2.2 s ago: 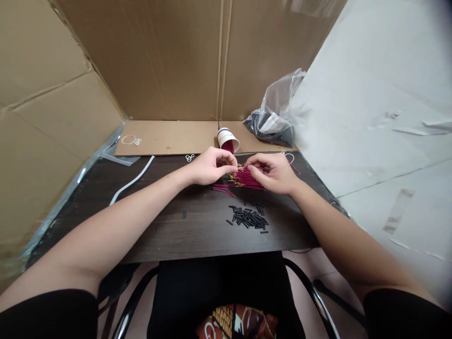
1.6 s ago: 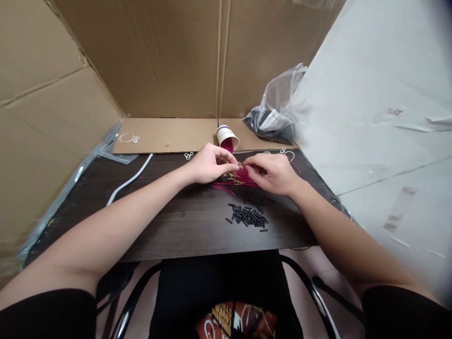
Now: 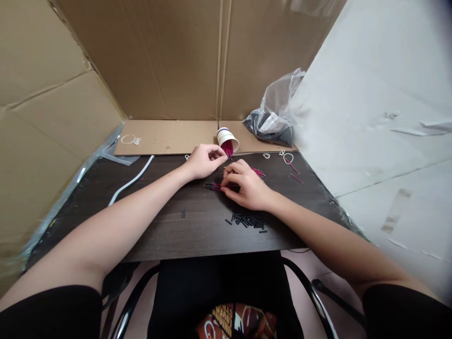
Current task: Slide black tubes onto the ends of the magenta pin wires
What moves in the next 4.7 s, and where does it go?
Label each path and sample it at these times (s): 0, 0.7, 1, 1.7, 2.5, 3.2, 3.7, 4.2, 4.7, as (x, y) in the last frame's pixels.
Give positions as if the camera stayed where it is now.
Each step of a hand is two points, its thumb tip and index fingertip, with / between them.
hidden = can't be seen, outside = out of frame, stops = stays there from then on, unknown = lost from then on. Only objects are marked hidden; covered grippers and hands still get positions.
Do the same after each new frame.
left hand: (228, 159)/(226, 159) (228, 179)/(227, 178) (227, 176)/(225, 178) (231, 172)/(234, 169) stops
right hand: (223, 187)/(223, 190) (255, 183)/(259, 184) (255, 184)/(257, 186) (249, 185)/(254, 189) (247, 170)/(241, 173) (242, 170)/(240, 175) stops

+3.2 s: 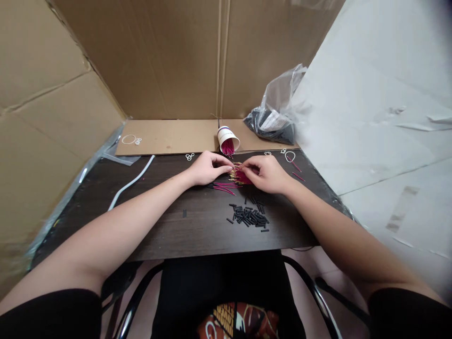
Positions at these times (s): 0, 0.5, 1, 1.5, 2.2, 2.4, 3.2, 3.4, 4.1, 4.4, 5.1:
magenta pin wire: (242, 167) (241, 165) (240, 166) (240, 165) (220, 184) (220, 184) hidden hidden hidden hidden hidden
small bunch of black-tipped magenta wires: (223, 187) (223, 187) (223, 187) (223, 187) (223, 187) (223, 187) (218, 190) (216, 188) (238, 155) (238, 149) (241, 145)
left hand: (233, 170)/(235, 169) (233, 170)/(234, 168) (233, 170)/(234, 168) (234, 170)/(235, 167) (224, 149)/(225, 157) (225, 150)/(226, 158) (226, 152)/(226, 160) (224, 150)/(225, 158) (214, 152)/(216, 148) (210, 149)/(234, 128) (229, 153)/(235, 136)
right hand: (244, 169)/(241, 174) (242, 168)/(242, 175) (243, 169)/(240, 173) (241, 168)/(241, 174) (225, 183)/(225, 186) (224, 186)/(225, 188) (226, 184)/(232, 186) (226, 183)/(230, 184) (249, 161)/(252, 165) (249, 155)/(252, 161) (242, 146)/(248, 144)

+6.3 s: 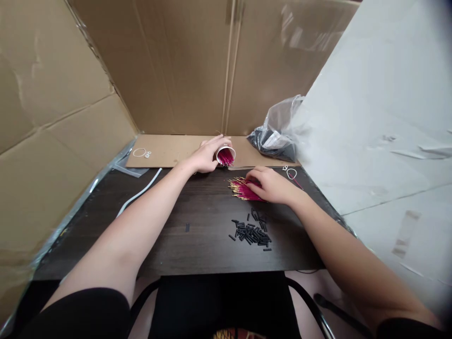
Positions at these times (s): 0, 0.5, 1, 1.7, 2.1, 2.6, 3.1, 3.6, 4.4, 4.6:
left hand: (217, 161)/(232, 148) (215, 163)/(232, 147) (227, 158)/(236, 146) (231, 156)/(239, 149) (241, 214)/(242, 211) (236, 217)/(235, 220) (235, 183)/(236, 180) (236, 181)/(234, 180) (237, 186)/(238, 185) (237, 187)/(238, 186)
right hand: (249, 184)/(248, 184) (252, 182)/(253, 187) (251, 182)/(252, 187) (249, 187)/(252, 188) (252, 198)/(254, 200) (251, 195)/(255, 199) (254, 177)/(250, 180) (256, 181)/(251, 182) (252, 183)/(249, 186) (251, 182)/(249, 186)

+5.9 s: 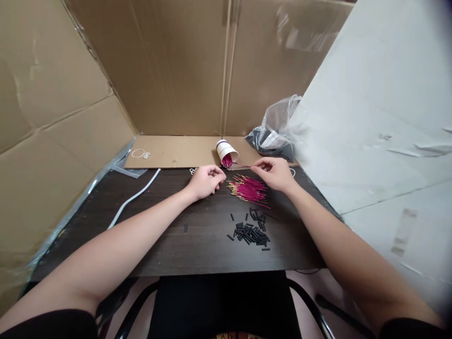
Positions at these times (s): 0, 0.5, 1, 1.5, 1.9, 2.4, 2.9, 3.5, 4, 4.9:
magenta pin wire: (245, 167) (239, 169) (235, 163) (233, 161) hidden hidden hidden hidden hidden hidden
short black tube: (232, 217) (232, 217) (232, 217) (232, 217) (232, 217) hidden hidden (233, 179) stops
left hand: (224, 177)/(223, 178) (225, 179)/(224, 180) (226, 182)/(226, 182) (226, 182)/(225, 182) (231, 187)/(230, 187) (234, 221)/(239, 214) (236, 207)/(234, 209) (233, 181)/(235, 180) (233, 182)/(235, 181) (234, 186)/(237, 186)
right hand: (252, 168)/(253, 171) (243, 174)/(243, 176) (237, 164)/(239, 168) (236, 163)/(233, 164) (249, 185)/(249, 185) (246, 194)/(250, 195) (247, 189)/(251, 192) (248, 183)/(248, 185) (247, 183)/(247, 185) (245, 183)/(244, 185)

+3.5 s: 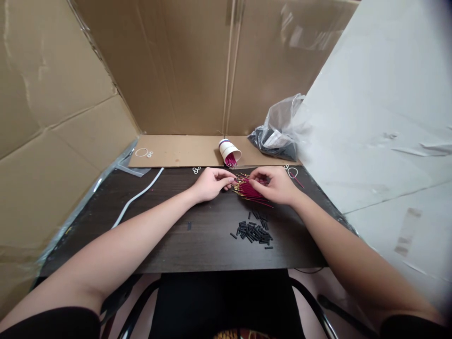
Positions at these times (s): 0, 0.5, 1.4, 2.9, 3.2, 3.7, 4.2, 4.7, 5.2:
magenta pin wire: (249, 178) (247, 178) (245, 181) (246, 163) (244, 157) (237, 156) hidden hidden hidden
short black tube: (235, 178) (236, 178) (237, 181) (236, 161) hidden hidden hidden hidden hidden
left hand: (235, 180)/(237, 179) (235, 181)/(237, 180) (236, 185)/(239, 185) (229, 173)/(228, 178) (230, 176)/(229, 179) (230, 177)/(229, 180) (230, 178)/(229, 180) (239, 196)/(235, 195) (245, 213)/(243, 212)
right hand: (251, 182)/(251, 184) (250, 182)/(250, 184) (248, 182)/(247, 184) (250, 164)/(250, 166) (245, 158)/(245, 161) (238, 156)/(238, 160) (236, 157)/(233, 158) (251, 197)/(255, 194) (248, 190)/(248, 194)

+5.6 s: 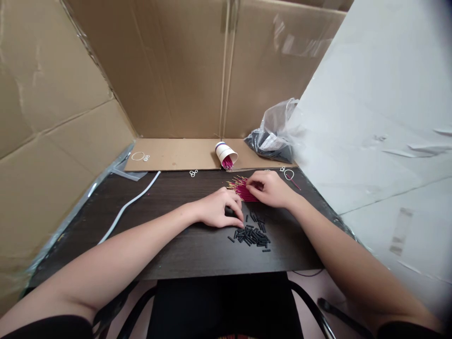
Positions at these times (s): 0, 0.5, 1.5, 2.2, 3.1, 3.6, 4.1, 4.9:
magenta pin wire: hidden hidden (244, 186) (244, 188) (242, 190) (240, 186) (228, 175) (224, 176)
short black tube: (246, 218) (241, 207) (233, 186) (234, 188) (236, 190) (232, 184) (217, 177) hidden
left hand: (245, 227)/(244, 227) (237, 210)/(236, 212) (233, 187)/(232, 186) (233, 189)/(234, 188) (236, 193)/(237, 191) (232, 186)/(231, 187) (218, 179)/(217, 181) (233, 199)/(231, 200)
right hand: (250, 187)/(247, 190) (252, 187)/(249, 189) (249, 191)/(248, 193) (250, 193)/(249, 196) (247, 192)/(244, 196) (246, 191)/(246, 184) (253, 201)/(252, 203) (250, 194)/(251, 197)

